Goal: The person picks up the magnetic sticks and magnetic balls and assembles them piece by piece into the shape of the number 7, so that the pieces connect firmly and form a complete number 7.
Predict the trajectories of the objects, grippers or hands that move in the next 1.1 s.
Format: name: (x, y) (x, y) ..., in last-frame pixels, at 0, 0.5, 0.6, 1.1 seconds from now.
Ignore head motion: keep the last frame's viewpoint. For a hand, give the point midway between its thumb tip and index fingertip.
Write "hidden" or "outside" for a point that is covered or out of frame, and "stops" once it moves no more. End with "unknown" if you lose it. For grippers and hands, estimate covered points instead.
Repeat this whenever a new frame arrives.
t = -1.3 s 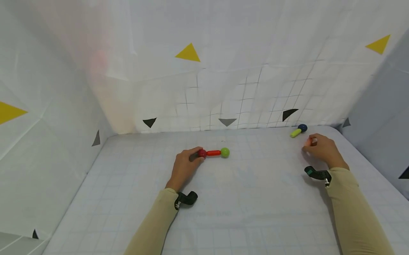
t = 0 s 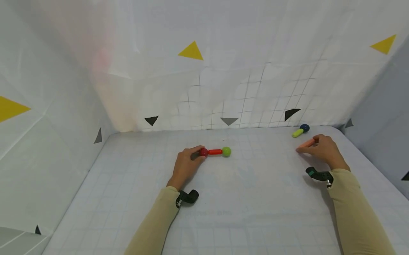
long peach magnetic stick: (306, 145) (303, 139) (300, 138) (291, 135)
right hand: (312, 145) (307, 140) (304, 139) (294, 136)

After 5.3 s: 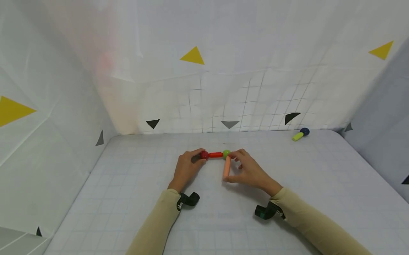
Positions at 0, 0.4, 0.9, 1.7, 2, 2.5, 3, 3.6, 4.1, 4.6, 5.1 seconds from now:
left hand: (210, 155) (210, 155) (209, 155) (209, 155) (207, 150) (225, 162) (229, 167) stops
right hand: (229, 168) (228, 168) (227, 167) (227, 169) (227, 169) (227, 168) (227, 167) (235, 159) (255, 144) (275, 137) (293, 135)

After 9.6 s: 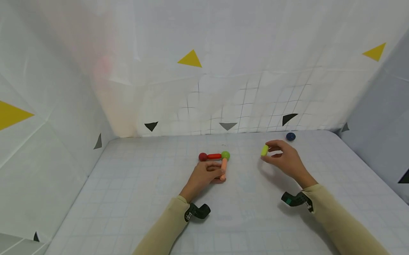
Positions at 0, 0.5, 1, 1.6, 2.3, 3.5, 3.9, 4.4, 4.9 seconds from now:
short yellow-green magnetic stick: (265, 150) (259, 154) (255, 156) (248, 162) (236, 173) (222, 187) stops
right hand: (268, 151) (263, 154) (259, 156) (251, 162) (239, 174) (227, 188) (225, 187) stops

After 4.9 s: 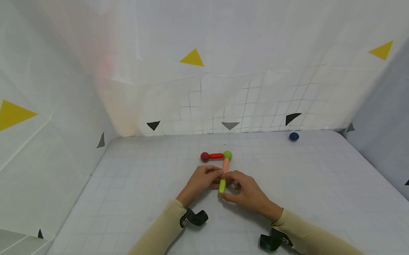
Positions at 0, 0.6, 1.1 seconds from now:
right hand: (225, 187) (226, 187) (231, 177)

